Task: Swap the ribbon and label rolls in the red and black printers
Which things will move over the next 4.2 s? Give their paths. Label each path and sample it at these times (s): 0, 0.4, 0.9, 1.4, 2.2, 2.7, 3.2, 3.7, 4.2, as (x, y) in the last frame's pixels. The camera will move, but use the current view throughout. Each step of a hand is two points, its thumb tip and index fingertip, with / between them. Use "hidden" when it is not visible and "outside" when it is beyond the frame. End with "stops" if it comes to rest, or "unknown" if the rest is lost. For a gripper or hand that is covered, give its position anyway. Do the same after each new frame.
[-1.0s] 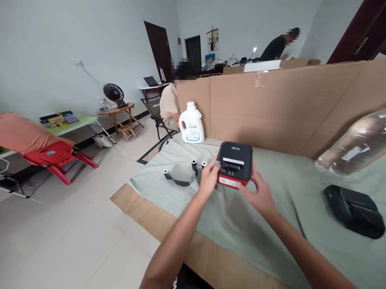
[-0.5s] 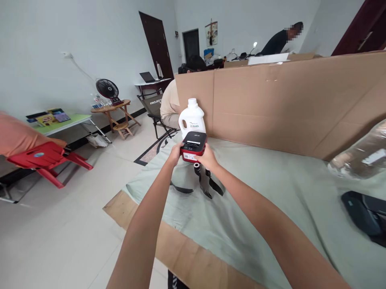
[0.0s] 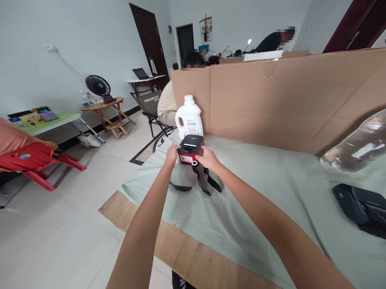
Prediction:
small black printer: (362, 209) (362, 209) (351, 203) (262, 189) (262, 194) (263, 194) (263, 194) (262, 188) (262, 186)
black ribbon roll with white core: hidden hidden hidden hidden hidden hidden (277, 204) (277, 204) (267, 194)
left hand: (178, 146)/(177, 142) (209, 193)/(212, 188) (266, 204)/(272, 202) (251, 205)/(252, 188) (243, 203)/(250, 182) (244, 203)/(251, 182) (243, 199)/(247, 181) stops
right hand: (197, 157)/(198, 151) (293, 186)/(302, 178) (333, 208)/(377, 202) (255, 196)/(275, 183) (267, 198)/(278, 184) (267, 197)/(278, 185) (278, 199)/(281, 189) (274, 181)/(266, 174) (263, 188)/(262, 183)

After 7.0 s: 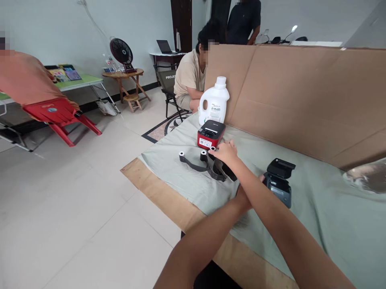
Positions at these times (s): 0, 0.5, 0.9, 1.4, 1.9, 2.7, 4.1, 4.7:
small black printer: hidden (276, 183) (279, 183) (277, 185) (276, 184) (272, 191) stops
black ribbon roll with white core: (227, 163) (238, 165) (281, 186) (274, 184) (275, 190) (273, 200) outside outside
right hand: (211, 150)/(218, 150) (240, 159)/(240, 154) (292, 181)/(292, 176) (285, 181)/(280, 176) (286, 175)/(290, 167) (280, 186)/(279, 179) (287, 189)/(282, 176) (285, 189)/(282, 174)

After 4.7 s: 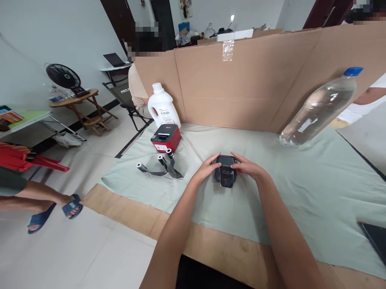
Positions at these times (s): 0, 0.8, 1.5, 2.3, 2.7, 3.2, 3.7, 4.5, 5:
red and black label printer: (166, 138) (166, 138) (166, 138) (168, 137) (203, 132) (232, 168) stops
small black printer: (226, 170) (269, 167) (309, 173) stops
left hand: (221, 165)/(221, 152) (223, 177)/(223, 165) (212, 170)/(216, 162) (156, 135)/(158, 135) (187, 137)/(188, 129) (220, 175)/(217, 162) (219, 177)/(216, 165) (218, 178)/(219, 169) (219, 177)/(220, 169)
right hand: (230, 166)/(231, 153) (260, 167)/(278, 155) (279, 164)/(294, 149) unknown

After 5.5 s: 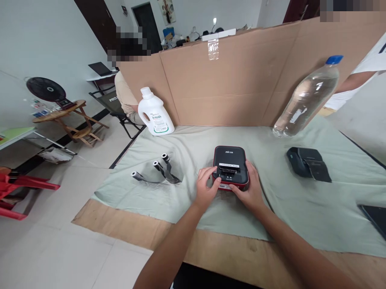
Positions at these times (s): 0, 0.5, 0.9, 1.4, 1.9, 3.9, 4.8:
red and black label printer: (231, 168) (231, 167) (231, 168) (230, 168) (223, 168) hidden (226, 167)
black ribbon roll with white core: (158, 167) (158, 167) (158, 167) (158, 167) (158, 167) (164, 167) (232, 170)
right hand: (230, 183)/(246, 160) (230, 183)/(245, 159) (237, 180)/(248, 157) (231, 156)/(227, 157) (220, 159)/(229, 167) (153, 159)/(156, 161) (230, 157)/(228, 156)

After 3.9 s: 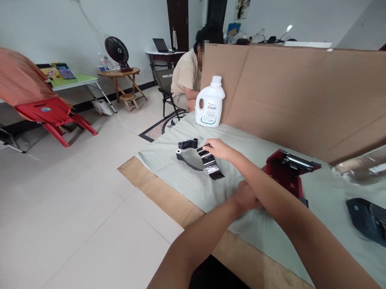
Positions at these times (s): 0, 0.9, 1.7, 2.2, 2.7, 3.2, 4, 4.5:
red and black label printer: hidden (292, 187) (291, 187) (295, 192) (297, 191) (294, 190) (284, 190) (285, 191)
black ribbon roll with white core: (207, 158) (277, 191) (280, 196) (283, 200) (283, 201) (280, 202) stops
right hand: (204, 147)/(204, 149) (288, 178)/(280, 176) (324, 171)/(314, 166) (317, 185)/(307, 179) (320, 181)/(307, 177) (304, 192)/(307, 179) (300, 192)/(303, 178) (303, 192)/(301, 179)

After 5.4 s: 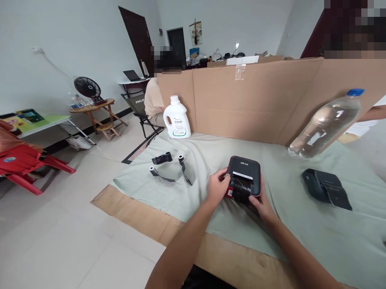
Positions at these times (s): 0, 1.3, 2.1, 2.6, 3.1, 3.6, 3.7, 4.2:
red and black label printer: (244, 179) (183, 142) stops
small black printer: (323, 187) (323, 187) (313, 181) (233, 174) (236, 179) (236, 184) stops
black ribbon roll with white core: (241, 190) (180, 146) stops
left hand: (230, 174)/(232, 169) (172, 137)/(174, 135) (240, 203)/(244, 191) (224, 187)/(226, 172) (219, 187)/(229, 175) (219, 185)/(229, 174) (218, 185)/(229, 174) (216, 185)/(230, 175)
right hand: (249, 194)/(259, 172) (187, 149)/(194, 136) (297, 182)/(326, 175) (227, 180)/(240, 163) (224, 184)/(238, 169) (241, 171)/(243, 161) (243, 171)/(243, 162) (245, 171)/(246, 162)

